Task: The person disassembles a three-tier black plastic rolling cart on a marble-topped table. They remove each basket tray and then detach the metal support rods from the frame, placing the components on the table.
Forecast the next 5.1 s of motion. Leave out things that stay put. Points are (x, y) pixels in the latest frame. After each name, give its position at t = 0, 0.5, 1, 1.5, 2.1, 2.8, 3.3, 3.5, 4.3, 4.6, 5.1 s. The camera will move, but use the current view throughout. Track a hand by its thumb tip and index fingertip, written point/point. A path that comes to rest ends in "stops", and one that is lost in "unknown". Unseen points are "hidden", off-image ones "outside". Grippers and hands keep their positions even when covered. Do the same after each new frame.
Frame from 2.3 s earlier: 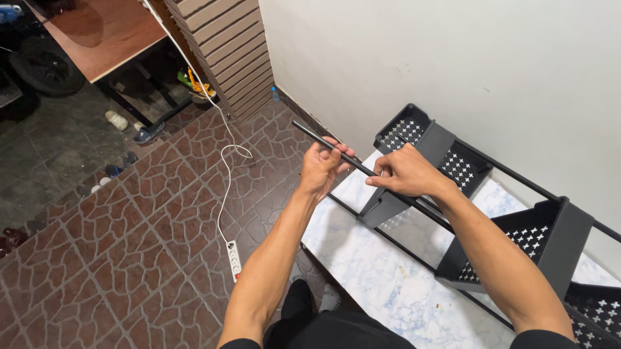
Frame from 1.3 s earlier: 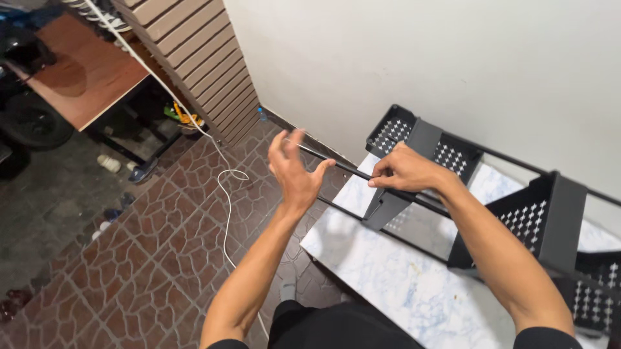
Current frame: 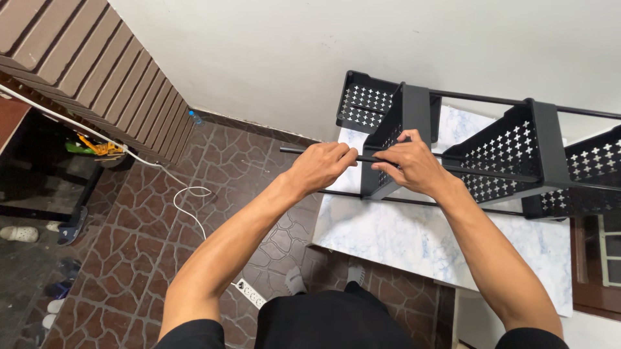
black metal support rod: (328, 155) (331, 154) (331, 155) (331, 156) (332, 150) (335, 152) (337, 149) (337, 153) (333, 145) stops
left hand: (354, 163)/(350, 157) (356, 164)/(351, 156) (352, 165)/(354, 155) (347, 159)/(350, 156) (349, 159)/(350, 153) (354, 161)/(356, 149) (359, 159)/(363, 148) (352, 155)/(362, 148) (355, 157)/(363, 147) (353, 152)/(362, 144) (358, 155)/(365, 142)
right hand: (375, 169)/(378, 159) (375, 166)/(380, 158) (371, 168)/(372, 157) (370, 168)/(372, 158) (368, 162)/(368, 154) (366, 164)/(370, 151) (370, 161)/(373, 150) (372, 164)/(374, 152) (368, 156)/(373, 150) stops

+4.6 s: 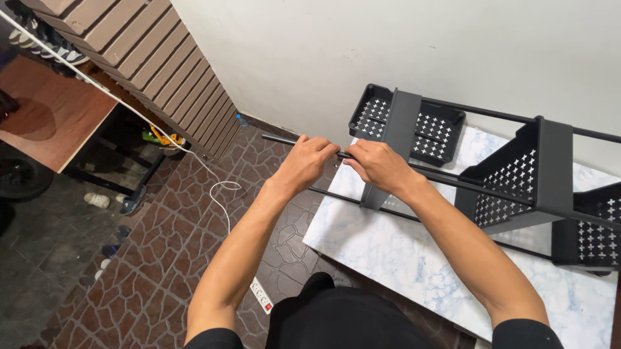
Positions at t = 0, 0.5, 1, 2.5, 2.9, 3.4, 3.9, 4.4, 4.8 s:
left hand: (329, 156)/(338, 150) (334, 161)/(340, 149) (335, 160)/(340, 148) (333, 160)/(338, 153) (329, 159)/(328, 153) (328, 159)/(323, 154) (324, 159)/(320, 154) (322, 159)/(319, 151) (319, 152)/(320, 147)

